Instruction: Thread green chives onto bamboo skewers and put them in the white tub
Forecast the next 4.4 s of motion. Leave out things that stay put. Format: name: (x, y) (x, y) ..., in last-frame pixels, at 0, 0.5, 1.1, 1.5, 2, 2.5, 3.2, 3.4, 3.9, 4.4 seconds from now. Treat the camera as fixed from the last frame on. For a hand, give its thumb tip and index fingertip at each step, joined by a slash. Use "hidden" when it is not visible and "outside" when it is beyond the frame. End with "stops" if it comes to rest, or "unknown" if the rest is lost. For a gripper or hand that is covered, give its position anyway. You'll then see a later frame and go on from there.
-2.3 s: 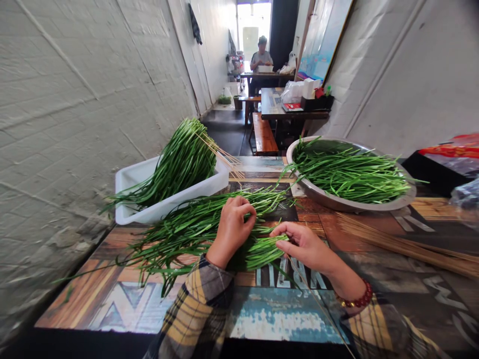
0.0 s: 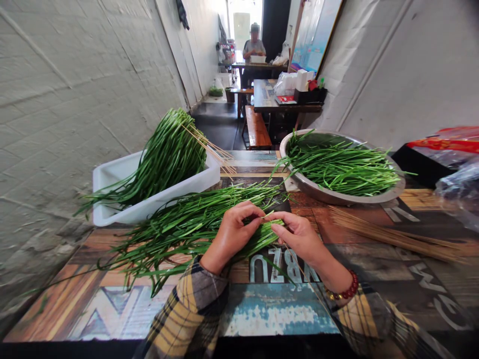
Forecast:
left hand: (263, 218)/(267, 222) (262, 218)/(266, 223) (260, 218)/(265, 223) (261, 217)/(266, 224) (264, 216)/(267, 223) (265, 216)/(268, 223) (268, 220)/(272, 222) (269, 221)/(271, 228) (268, 224)/(270, 229) (255, 214)/(262, 209)
right hand: (270, 227)/(265, 221) (271, 227)/(264, 221) (271, 228)/(264, 222) (271, 228)/(265, 216) (271, 228)/(264, 216) (271, 225)/(265, 217) (271, 223)/(270, 213) (271, 223)/(271, 210) (271, 220)/(275, 226) (270, 222)/(272, 226)

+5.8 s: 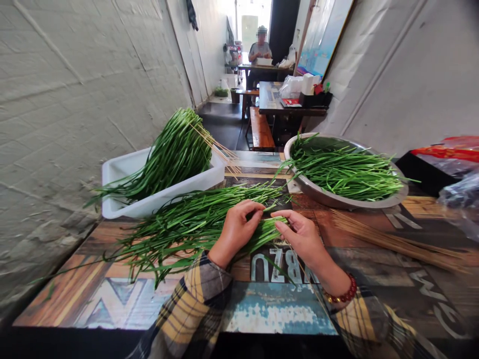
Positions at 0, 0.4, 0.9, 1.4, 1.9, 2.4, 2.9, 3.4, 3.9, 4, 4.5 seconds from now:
bamboo skewer threaded with green chives: (265, 233) (266, 233) (267, 233) (267, 233) (267, 233) (267, 233) (265, 233) (258, 247) (259, 248) (259, 248) (263, 233)
left hand: (262, 211)/(267, 213) (264, 215)/(269, 218) (265, 215)/(270, 217) (266, 216)/(270, 218) (265, 217)/(271, 221) (264, 218)/(271, 220) (263, 216)/(271, 219) (252, 208)/(257, 207) (261, 215)/(267, 211) (265, 218)/(268, 212) (255, 208)/(260, 208)
right hand: (275, 223)/(270, 218) (275, 223)/(270, 217) (275, 224)/(269, 218) (275, 224)/(270, 218) (274, 224)/(270, 219) (274, 224)/(271, 211) (273, 224)/(273, 217) (272, 241)/(269, 235) (272, 243)/(266, 236) (272, 243)/(267, 236) (276, 225)/(271, 217)

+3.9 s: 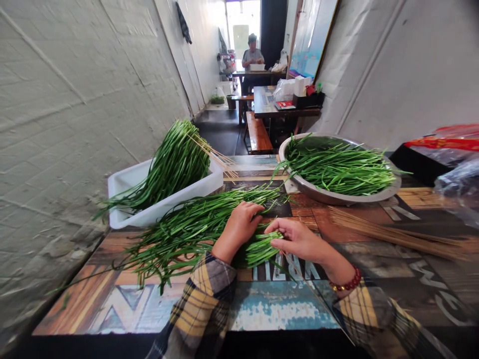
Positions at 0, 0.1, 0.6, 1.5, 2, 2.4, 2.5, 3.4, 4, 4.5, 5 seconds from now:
bamboo skewer threaded with green chives: (260, 248) (260, 248) (263, 233) (266, 234) (265, 233) stops
left hand: (261, 216)/(266, 212) (264, 219)/(267, 213) (254, 210)/(259, 209) (265, 216)/(269, 217) (265, 214)/(267, 219) (265, 214)/(267, 221) (265, 214)/(267, 220) (266, 215)/(267, 222) (267, 216)/(268, 223) (267, 218)/(269, 226) (270, 217)/(270, 222)
right hand: (271, 243)/(266, 236) (272, 242)/(266, 236) (274, 225)/(269, 218) (274, 224)/(269, 216) (274, 224)/(270, 217) (274, 224)/(270, 217) (274, 224)/(269, 218) (274, 225)/(268, 218) (273, 224)/(270, 216) (272, 224)/(272, 217) (273, 222)/(269, 210)

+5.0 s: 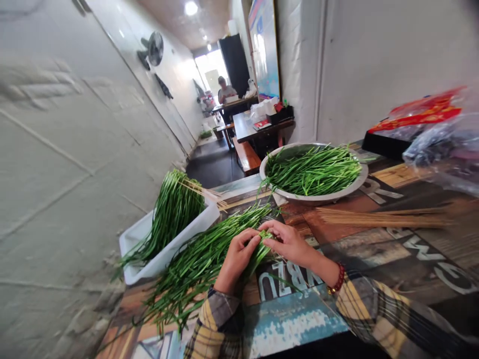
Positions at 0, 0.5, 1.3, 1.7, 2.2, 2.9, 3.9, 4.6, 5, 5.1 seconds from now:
bamboo skewer threaded with green chives: (259, 252) (248, 251) (249, 282) (249, 284) (243, 287) (242, 302) (245, 298) (244, 312) (242, 228) (239, 233)
left hand: (261, 237)/(264, 242) (244, 223)/(243, 233) (249, 240)/(252, 239) (255, 247)/(258, 246) (238, 250)/(250, 254) (236, 271)/(244, 276) (248, 282)/(256, 264) (274, 292)/(263, 237) (230, 257)/(225, 230) (211, 263)/(208, 234)
right hand: (266, 241)/(261, 230) (271, 237)/(262, 239) (269, 235)/(268, 241) (268, 236)/(269, 246) (262, 242)/(267, 250) (259, 252)/(267, 261) (265, 252)/(272, 261) (245, 256)/(247, 254) (264, 210)/(264, 206) (274, 205)/(273, 201)

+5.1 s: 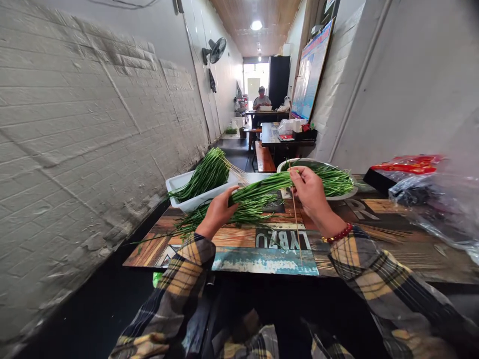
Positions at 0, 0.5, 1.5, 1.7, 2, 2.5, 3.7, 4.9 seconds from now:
bamboo skewer threaded with green chives: (262, 187) (265, 206) (298, 189) (262, 194) (243, 224) (267, 213) stops
single green chive stalk: hidden hidden hidden hidden (195, 187) (259, 198) (272, 200) (272, 199)
left hand: (236, 204)/(238, 187) (234, 231)/(236, 214) (250, 231)/(250, 233) unknown
right hand: (291, 171)/(289, 173) (292, 190)/(290, 193) (341, 164)/(337, 168) (311, 165)/(307, 169) (268, 204)/(266, 209) (278, 202)/(276, 205) (278, 205)/(273, 204) (277, 204)/(272, 203)

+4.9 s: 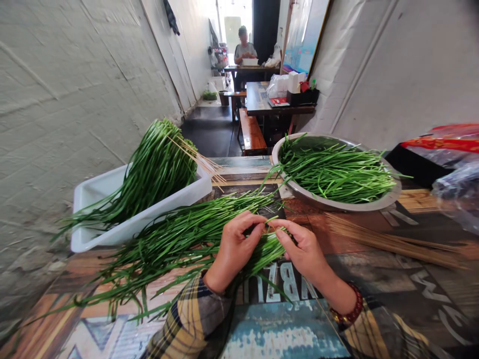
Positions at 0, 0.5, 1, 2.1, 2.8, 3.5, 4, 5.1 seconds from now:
bamboo skewer threaded with green chives: (266, 252) (266, 253) (265, 253) (260, 257) (254, 242) (240, 263) (244, 262) (262, 255)
left hand: (264, 224)/(270, 225) (264, 226)/(270, 228) (265, 226)/(272, 229) (259, 226)/(265, 226) (229, 274)/(233, 244) (228, 226)/(229, 226) (230, 226)/(230, 228) (260, 229)/(265, 229)
right hand: (277, 231)/(266, 226) (277, 231)/(271, 221) (277, 232)/(274, 220) (274, 234)/(275, 239) (285, 223)/(280, 226) (263, 248)/(262, 250) (263, 247)/(262, 248) (271, 237)/(265, 233)

